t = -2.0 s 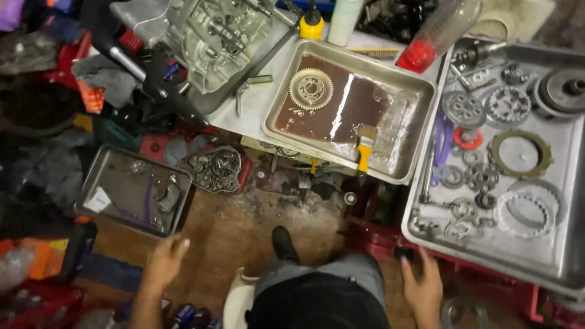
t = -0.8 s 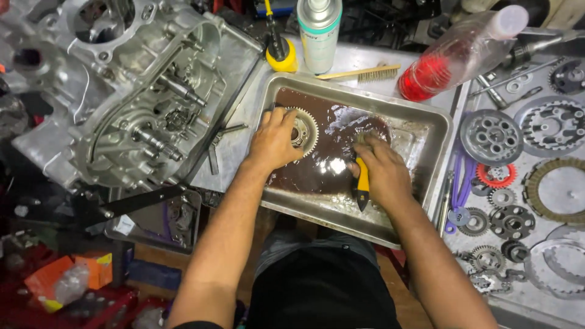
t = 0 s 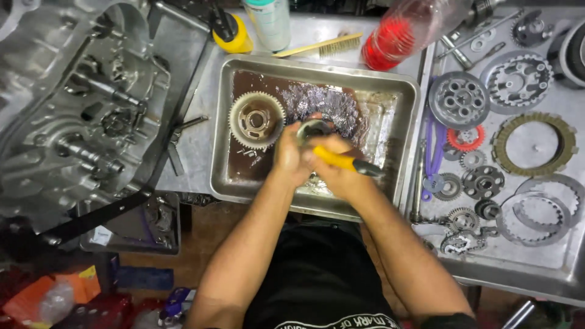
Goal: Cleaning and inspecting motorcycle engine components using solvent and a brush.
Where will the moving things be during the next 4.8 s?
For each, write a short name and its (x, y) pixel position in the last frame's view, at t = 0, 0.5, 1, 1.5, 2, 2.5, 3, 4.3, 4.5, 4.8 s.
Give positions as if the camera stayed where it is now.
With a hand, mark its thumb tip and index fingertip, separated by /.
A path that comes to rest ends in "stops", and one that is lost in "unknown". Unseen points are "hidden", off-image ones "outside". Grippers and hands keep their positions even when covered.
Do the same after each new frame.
round metal ring with bolt holes: (314, 132) (305, 128) (306, 130) (308, 135) (303, 132) (303, 128) (303, 122) (306, 131) (305, 132) (287, 132)
yellow-handled paintbrush: (335, 158) (335, 156) (341, 136) (338, 133) (332, 137) (333, 147) (326, 142) (332, 126) (337, 123) (362, 127)
left hand: (297, 115)/(319, 116) (287, 110)/(309, 116) (318, 138)/(305, 120) (309, 140)/(305, 123) (309, 143)/(306, 123) (288, 120)/(292, 114) (290, 125)/(292, 113) (309, 134)/(309, 120) (303, 129)/(305, 118) (281, 112)/(294, 112)
right hand: (314, 151)/(315, 143) (313, 154)/(315, 143) (316, 132)/(322, 123) (324, 135)/(330, 128) (313, 138)/(316, 128) (313, 148)/(315, 138) (312, 148)/(316, 141) (307, 128)/(315, 119) (314, 125)/(319, 118) (333, 126)/(335, 115)

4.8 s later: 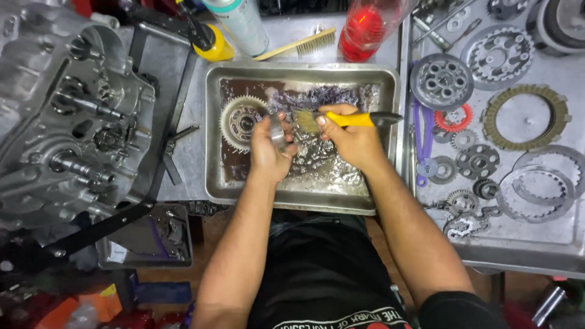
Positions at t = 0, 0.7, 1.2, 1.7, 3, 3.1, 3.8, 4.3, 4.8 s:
round metal ring with bolt holes: (277, 133) (291, 127) (289, 129) (295, 135) (273, 128) (282, 129) (289, 125) (296, 117) (298, 124)
yellow-handled paintbrush: (347, 120) (325, 136) (329, 136) (335, 138) (293, 150) stops
wooden wire brush: (297, 45) (297, 45) (297, 45) (297, 45) (305, 71) (282, 115) (288, 127) (278, 116) (289, 117)
left hand: (268, 114)/(282, 113) (280, 109)/(298, 101) (274, 112)/(295, 103) (278, 117)/(299, 114) (251, 113)/(276, 99) (263, 115)/(287, 104) (264, 101)/(295, 96) (265, 98)/(297, 95) (272, 101)/(303, 99)
right hand: (319, 122)/(321, 111) (308, 144)/(306, 131) (313, 142)/(311, 128) (320, 142)/(320, 127) (302, 104)/(310, 73) (293, 149)/(294, 109) (296, 165)/(299, 136) (289, 155)/(294, 128) (299, 158)/(304, 131)

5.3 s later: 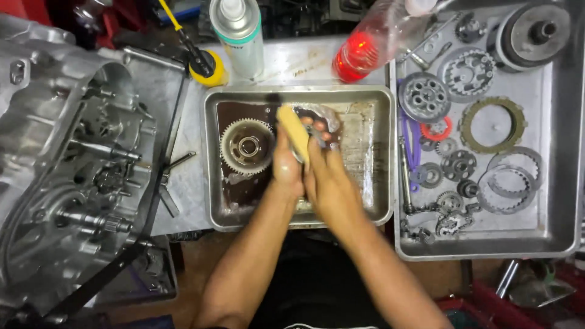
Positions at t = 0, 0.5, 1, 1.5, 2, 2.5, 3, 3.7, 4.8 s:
round metal ring with bolt holes: (305, 144) (300, 144) (300, 147) (305, 152) (302, 159) (297, 159) (284, 162) (302, 158) (301, 161)
yellow-handled paintbrush: (321, 174) (321, 174) (321, 174) (321, 174) (321, 174) (321, 174) (321, 168) (331, 189) (351, 187)
wooden wire brush: (296, 135) (296, 124) (296, 128) (339, 79) (335, 86) (317, 133) (317, 138) stops
left hand: (279, 123)/(308, 119) (279, 124)/(310, 119) (281, 127)/(312, 124) (279, 129)/(309, 123) (293, 151)/(294, 137) (282, 147)/(289, 137) (265, 146)/(279, 138) (288, 144)/(301, 135) (294, 150)/(309, 138)
right hand: (310, 175)/(311, 148) (312, 169)/(314, 140) (313, 166)/(312, 139) (346, 108)/(351, 83) (346, 115)/(349, 93) (329, 173)/(319, 166) (326, 173)/(321, 165) (325, 185)/(322, 177) (325, 180)/(322, 172)

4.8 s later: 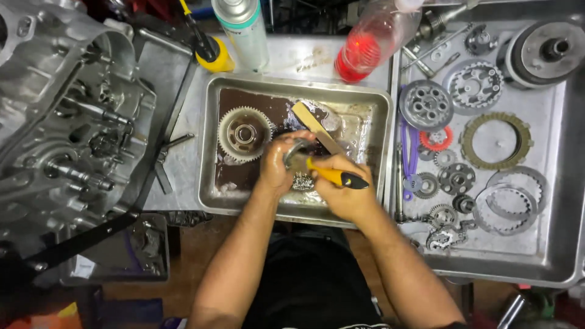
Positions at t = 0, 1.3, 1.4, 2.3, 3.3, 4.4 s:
round metal ring with bolt holes: (297, 155) (295, 144) (298, 142) (297, 152) (292, 148) (252, 155)
yellow-handled paintbrush: (327, 172) (323, 171) (317, 169) (318, 170) (316, 169) (312, 201)
left hand: (291, 144)/(307, 134) (294, 137)/(286, 138) (294, 136)/(285, 137) (281, 137)/(291, 145) (278, 138)/(284, 136) (233, 137)/(254, 128)
right hand: (315, 175)/(313, 166) (314, 174)/(322, 173) (314, 173)/(320, 171) (311, 175)/(313, 171) (312, 177)/(317, 172) (334, 79)/(396, 36)

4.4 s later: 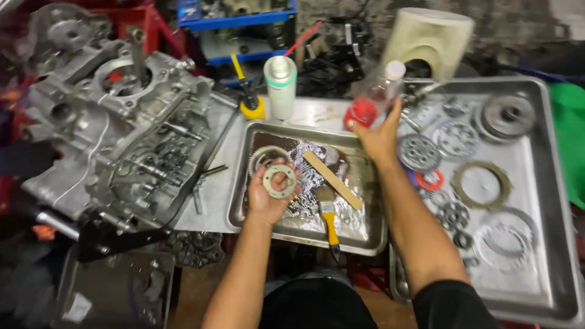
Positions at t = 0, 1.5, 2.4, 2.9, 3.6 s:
round metal ring with bolt holes: (279, 181) (319, 179) (306, 170) (303, 170) (311, 174)
clear plastic bottle of red liquid: (375, 97) (368, 207) (380, 210) (385, 207) (389, 202)
left hand: (265, 166)/(282, 159) (313, 160)/(326, 160) (300, 155)/(311, 152) (295, 157)/(306, 152) (310, 155)/(320, 156)
right hand: (347, 124)/(392, 96) (377, 232)/(375, 194) (386, 233)/(388, 200) (391, 224)/(391, 193) (392, 223)/(392, 186)

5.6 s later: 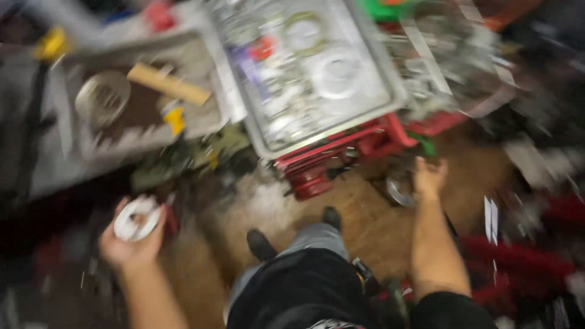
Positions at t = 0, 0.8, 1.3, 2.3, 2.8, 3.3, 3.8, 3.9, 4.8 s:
round metal ring with bolt holes: (137, 219) (241, 236) (230, 269) (220, 277) (218, 279) (231, 273) (232, 273) (234, 270) (234, 259)
green air blow gun: (421, 143) (394, 216) (298, 287) (274, 279) (284, 289) (275, 296) (283, 283) stops
left hand: (117, 218)/(124, 200) (221, 239)/(227, 228) (212, 271)/(214, 260) (203, 282)/(207, 264) (200, 285)/(207, 265) (211, 271)/(217, 259) (212, 265)/(219, 261) (216, 262)/(221, 263) (213, 259)/(220, 261)
right hand: (420, 158)/(437, 157) (385, 229)/(379, 209) (297, 296)/(289, 281) (271, 295)/(265, 279) (277, 307)/(271, 289) (269, 313)/(262, 295) (277, 301)/(271, 283) (279, 298)/(271, 279) (276, 293)/(272, 276)

